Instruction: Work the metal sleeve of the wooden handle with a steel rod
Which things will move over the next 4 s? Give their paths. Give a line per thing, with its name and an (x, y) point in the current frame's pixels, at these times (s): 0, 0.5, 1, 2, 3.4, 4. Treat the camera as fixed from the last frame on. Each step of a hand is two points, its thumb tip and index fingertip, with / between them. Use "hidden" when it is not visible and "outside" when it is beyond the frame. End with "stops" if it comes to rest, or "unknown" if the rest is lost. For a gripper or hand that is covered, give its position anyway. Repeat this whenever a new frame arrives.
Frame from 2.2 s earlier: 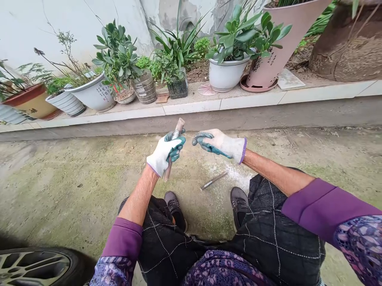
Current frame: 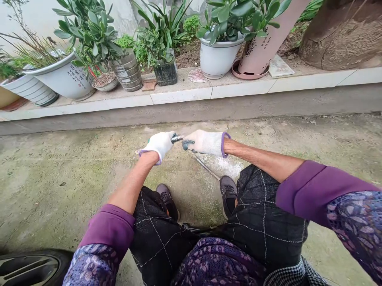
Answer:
wooden handle with metal sleeve: (170, 141) (171, 131) (185, 141) (178, 131) (182, 146) (176, 146)
left hand: (173, 143)/(174, 142) (182, 135)/(180, 131) (188, 142)/(188, 140) (187, 133)/(187, 130) (187, 143)/(189, 142) (181, 144)/(184, 144)
right hand: (187, 147)/(189, 151) (192, 138)/(189, 142) (200, 131)/(197, 133) (197, 133)/(195, 135) (201, 133)/(199, 135) (197, 136)/(195, 137)

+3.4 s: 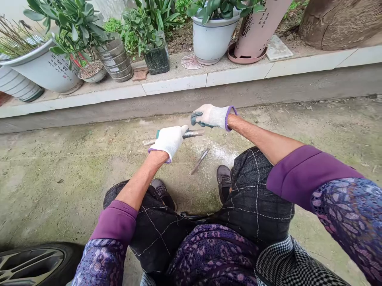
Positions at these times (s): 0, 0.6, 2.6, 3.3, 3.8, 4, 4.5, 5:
wooden handle with metal sleeve: (177, 137) (171, 138) (161, 124) (164, 128) (174, 130) (163, 121) (175, 136) (165, 130)
slim rod with steel tip: (199, 161) (197, 160) (192, 156) (194, 154) (195, 160) (199, 154) (190, 157) (199, 157)
left hand: (181, 134)/(184, 133) (175, 136)/(178, 135) (167, 127)/(167, 124) (169, 128)/(169, 129) (179, 132)/(178, 132) (171, 123)/(171, 121) (177, 136)/(177, 136) (166, 127)/(168, 127)
right hand: (195, 123)/(193, 126) (191, 126)/(189, 128) (177, 134)/(175, 138) (182, 135)/(180, 138) (188, 121)/(185, 123) (183, 128)/(179, 131) (190, 123)/(189, 126) (182, 131)/(181, 135)

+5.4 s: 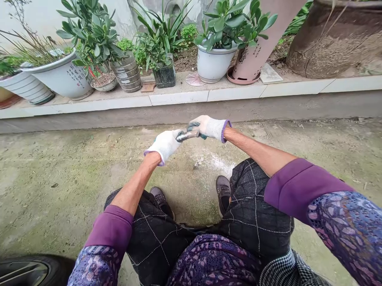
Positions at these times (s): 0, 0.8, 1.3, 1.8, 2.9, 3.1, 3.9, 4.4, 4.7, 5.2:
wooden handle with metal sleeve: (178, 138) (178, 134) (179, 142) (169, 137) (181, 140) (175, 134) (180, 136) (173, 135) (177, 139) (175, 132)
slim rod with steel tip: (196, 165) (199, 160) (197, 167) (203, 165) (204, 168) (205, 168) (201, 171) (203, 167) (198, 169) (197, 170)
left hand: (181, 138)/(180, 139) (183, 139)/(184, 138) (181, 141)/(181, 143) (171, 135)/(172, 135) (186, 141)/(185, 142) (182, 136)/(181, 136) (183, 140)/(183, 140) (178, 134)/(176, 135) (180, 139)/(179, 139) (179, 133)/(179, 133)
right hand: (191, 133)/(189, 135) (189, 132)/(187, 133) (193, 127)/(191, 130) (185, 139)/(185, 143) (196, 129)/(194, 131) (192, 138)/(191, 140) (189, 131)/(189, 133) (189, 138)/(187, 140) (193, 130)/(190, 132) (187, 136)/(186, 136)

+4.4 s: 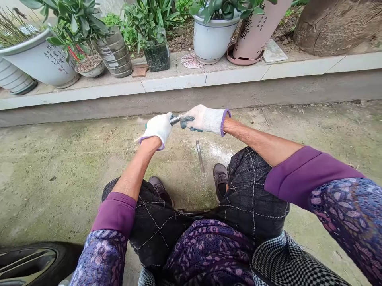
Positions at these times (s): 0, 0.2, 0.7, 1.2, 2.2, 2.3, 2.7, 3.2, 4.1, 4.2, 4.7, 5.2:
wooden handle with metal sleeve: (168, 124) (172, 128) (170, 120) (170, 124) (170, 132) (172, 131) (167, 116) (168, 104) (182, 108) (185, 107) (193, 117) (200, 116)
slim rod with steel tip: (200, 156) (195, 159) (194, 159) (199, 160) (198, 158) (199, 154) (197, 139) (173, 144) (180, 157) (181, 155) (178, 156) (179, 160)
right hand: (185, 126)/(182, 128) (189, 117)/(186, 120) (182, 124)/(181, 124) (188, 119)/(186, 122) (188, 121)/(187, 124) (187, 120)/(187, 123) (188, 113)/(183, 111) (181, 118)/(179, 97) (189, 118)/(186, 111) (189, 115)/(186, 104) (187, 114)/(192, 121) (192, 112)/(196, 119)

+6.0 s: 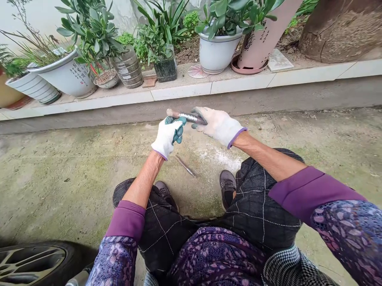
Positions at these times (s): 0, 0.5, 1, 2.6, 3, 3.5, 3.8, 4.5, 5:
wooden handle with metal sleeve: (191, 118) (200, 126) (202, 127) (213, 157) (209, 122) (209, 139) (207, 135) (202, 129) (208, 146)
slim rod with steel tip: (186, 166) (186, 162) (187, 164) (186, 169) (193, 164) (190, 168) (184, 168) (194, 169) (185, 164)
left hand: (186, 121)/(182, 122) (189, 126)/(192, 115) (192, 128)/(193, 123) (192, 154)/(195, 153) (193, 138)/(197, 137) (192, 141)/(194, 141) (193, 155)/(196, 157) (187, 136)/(189, 136) (188, 149)/(191, 150)
right hand: (194, 128)/(192, 116) (192, 127)/(196, 132) (195, 129)/(198, 136) (211, 158)/(215, 157) (211, 127)/(214, 125) (205, 145)/(206, 145) unknown

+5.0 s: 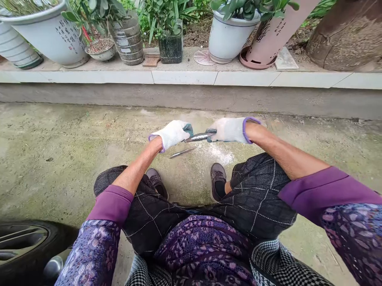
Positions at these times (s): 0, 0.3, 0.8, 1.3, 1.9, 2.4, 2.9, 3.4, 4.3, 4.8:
wooden handle with metal sleeve: (208, 136) (209, 111) (213, 116) (209, 126) (207, 123) (207, 117) (208, 111) (206, 138) (212, 125) (206, 130)
slim rod with steel tip: (183, 152) (190, 155) (191, 158) (188, 154) (191, 164) (189, 157) (187, 166) (188, 160) (188, 165) (185, 160)
left hand: (188, 137)/(191, 138) (192, 126)/(194, 125) (194, 132)/(197, 131) (190, 135)/(193, 136) (189, 128)/(191, 129) (187, 136)/(188, 136) (189, 127)/(193, 125) (186, 136)/(189, 137) (188, 130)/(191, 129) (186, 136)/(190, 135)
right hand: (209, 141)/(210, 140) (210, 120)/(211, 117) (209, 125)/(208, 124) (209, 132)/(210, 131) (203, 129)/(203, 129) unknown

